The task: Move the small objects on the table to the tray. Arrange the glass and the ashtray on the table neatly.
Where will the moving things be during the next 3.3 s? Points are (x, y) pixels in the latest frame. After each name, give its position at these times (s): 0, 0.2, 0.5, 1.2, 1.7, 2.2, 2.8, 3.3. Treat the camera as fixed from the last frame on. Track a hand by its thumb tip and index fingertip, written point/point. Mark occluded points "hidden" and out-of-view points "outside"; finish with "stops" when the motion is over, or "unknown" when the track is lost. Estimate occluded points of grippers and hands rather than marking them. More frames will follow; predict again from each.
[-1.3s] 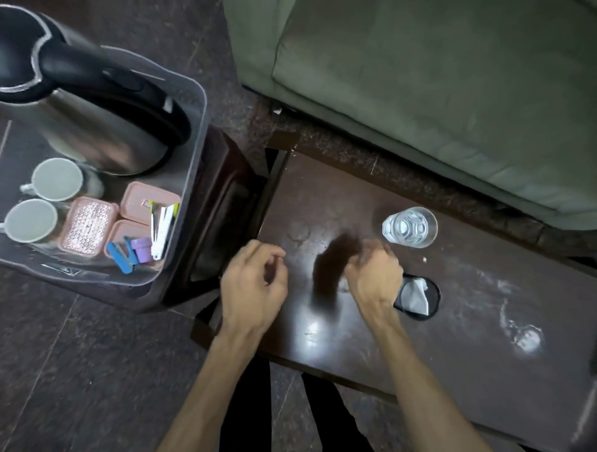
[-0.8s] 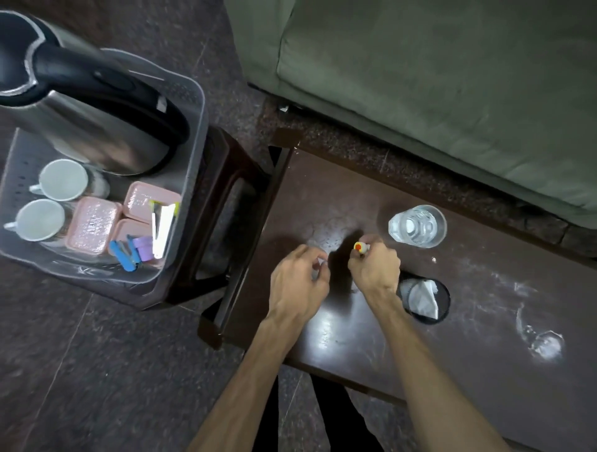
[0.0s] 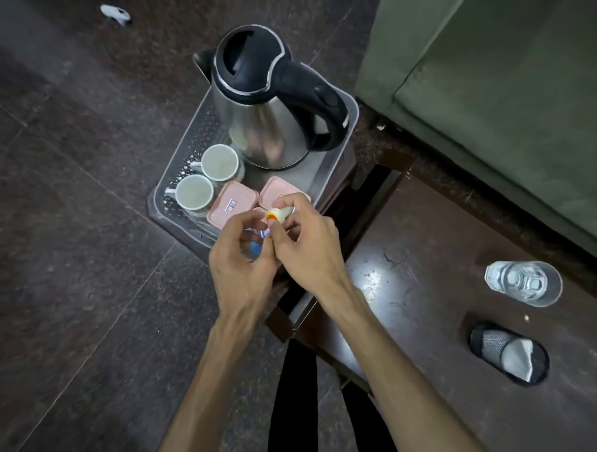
small white bottle with orange cap: (279, 214) (262, 208) (274, 218) stops
clear drinking glass: (524, 282) (524, 282) (524, 282) (524, 282) (524, 282) (521, 284) (451, 294) (449, 296)
black mesh ashtray cup with white paper: (509, 353) (509, 353) (509, 353) (509, 353) (509, 353) (523, 348) (502, 325) (496, 326)
left hand: (271, 230)/(265, 218) (255, 224)/(251, 207) (253, 227)/(258, 206) (365, 268)/(374, 259) (539, 318)/(536, 255) (529, 312)/(534, 262) (459, 323)/(460, 278) (457, 324)/(458, 274)
right hand: (273, 223)/(275, 211) (256, 214)/(258, 202) (263, 221)/(264, 203) (405, 318)/(404, 313) (488, 359)/(552, 347) (505, 356)/(560, 343) (480, 341)/(535, 317) (471, 337)/(528, 316)

